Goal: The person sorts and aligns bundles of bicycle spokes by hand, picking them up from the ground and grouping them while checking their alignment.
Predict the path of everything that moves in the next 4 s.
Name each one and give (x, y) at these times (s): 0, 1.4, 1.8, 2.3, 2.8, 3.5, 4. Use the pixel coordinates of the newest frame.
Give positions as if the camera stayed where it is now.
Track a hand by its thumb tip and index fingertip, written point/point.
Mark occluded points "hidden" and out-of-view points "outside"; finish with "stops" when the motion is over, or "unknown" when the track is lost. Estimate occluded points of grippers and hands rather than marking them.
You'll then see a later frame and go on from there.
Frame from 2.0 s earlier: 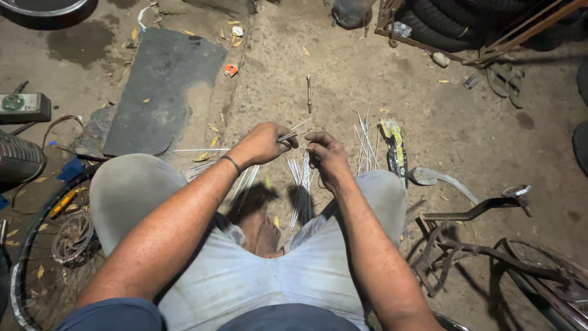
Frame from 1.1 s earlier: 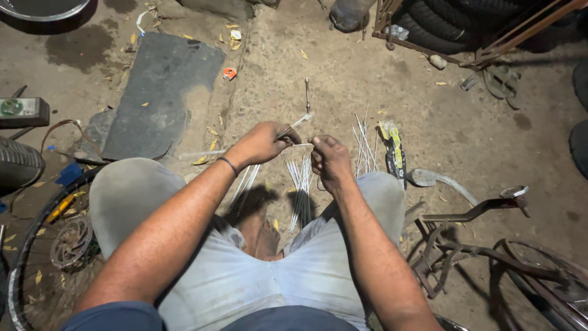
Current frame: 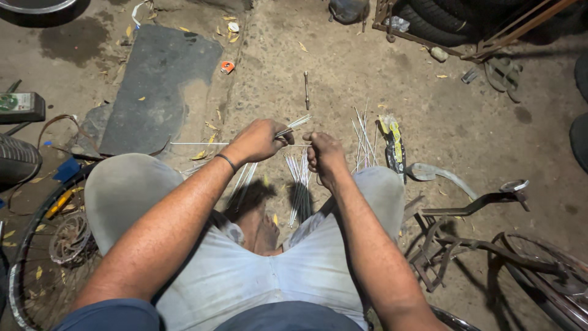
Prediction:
left hand: (283, 143)/(289, 140) (279, 145)/(287, 142) (277, 152)/(278, 152) (291, 144)/(290, 141) (292, 144)/(288, 140) stops
right hand: (313, 138)/(308, 136) (311, 143)/(307, 139) (301, 149)/(299, 142) (310, 139)/(311, 142) stops

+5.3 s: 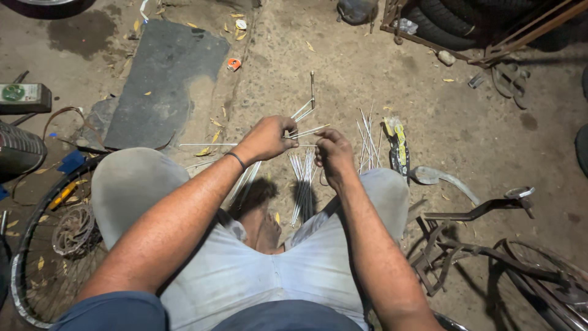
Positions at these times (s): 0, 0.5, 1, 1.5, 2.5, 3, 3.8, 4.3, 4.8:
left hand: (296, 145)/(292, 135) (293, 143)/(291, 135) (299, 143)/(298, 138) (294, 144)/(300, 140) (292, 146)/(302, 141) (290, 144)/(301, 139) (294, 141)/(304, 135) (293, 143)/(303, 138) (290, 144)/(301, 140)
right hand: (319, 141)/(316, 135) (324, 140)/(322, 133) (317, 135)/(316, 134) (321, 138)/(320, 130) (320, 139)/(319, 130) (320, 139)/(317, 133) (325, 131)/(321, 129) (324, 136)/(321, 132) (321, 136)/(318, 134)

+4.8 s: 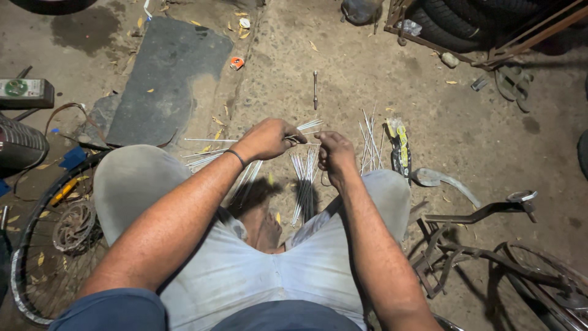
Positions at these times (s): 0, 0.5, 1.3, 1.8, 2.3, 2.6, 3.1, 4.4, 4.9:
bundle of silver bicycle spokes: (256, 143) (256, 141) (254, 140) (257, 140) (258, 142) (257, 141) (256, 141) (239, 141) (242, 161)
left hand: (292, 145)/(303, 140) (292, 143)/(302, 139) (281, 139)/(300, 133) (301, 139)/(294, 139) (300, 142)/(290, 142) (300, 143)/(290, 141) (299, 142)/(289, 141) (247, 148)/(251, 144) (242, 168)/(244, 165)
right hand: (323, 136)/(320, 135) (324, 136)/(319, 134) (331, 137)/(327, 130) (329, 128)/(329, 137) (327, 134)/(325, 129) (327, 134)/(325, 130) (328, 136)/(326, 129) (356, 176)/(354, 176) (323, 170)/(329, 168)

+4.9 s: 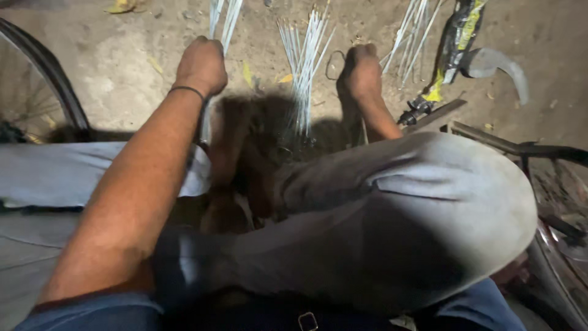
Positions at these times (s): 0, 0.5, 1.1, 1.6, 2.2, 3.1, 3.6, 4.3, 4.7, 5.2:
bundle of silver bicycle spokes: (211, 57) (213, 61) (224, 78) stops
thick bundle of silver bicycle spokes: (303, 75) (300, 79) (291, 87) (298, 88) (320, 163) stops
small bunch of silver bicycle spokes: hidden hidden hidden (268, 82) (213, 56) (281, 95) (282, 90) (276, 77) (276, 76) (277, 89)
left hand: (214, 64)/(216, 58) (226, 59)/(227, 42) (296, 78)/(286, 83) (274, 66)/(278, 72) (277, 47)/(289, 43) (355, 112)/(343, 103) (358, 107)/(350, 98) (348, 88)/(338, 85) (358, 94)/(362, 82) (361, 105)/(354, 96)
right hand: (341, 61)/(349, 58) (289, 93)/(312, 88) (286, 98)/(286, 96) (294, 96)/(295, 97) (421, 77)/(425, 68) (430, 86)/(436, 52) (431, 84)/(431, 61) (466, 81)/(470, 53) (449, 65)/(442, 58) (468, 73)/(459, 56)

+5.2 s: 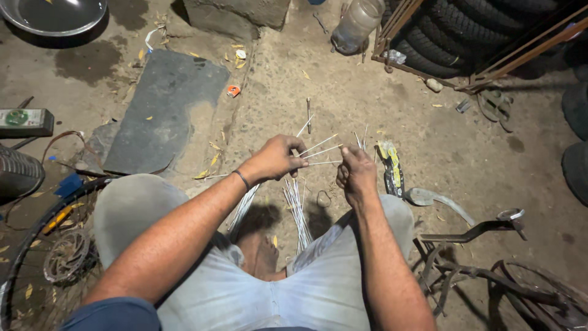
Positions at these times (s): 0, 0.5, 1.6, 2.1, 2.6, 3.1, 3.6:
left hand: (305, 163)/(303, 161) (303, 165)/(299, 161) (302, 163)/(304, 161) (296, 164)/(301, 160) (296, 164)/(300, 161) (295, 165)/(300, 162) (290, 164)/(296, 160)
right hand: (344, 151)/(341, 149) (340, 156)/(336, 153) (332, 155)/(329, 159) (335, 158)/(332, 151) (332, 159)/(329, 155) (331, 161)/(329, 155) (341, 161)/(336, 154)

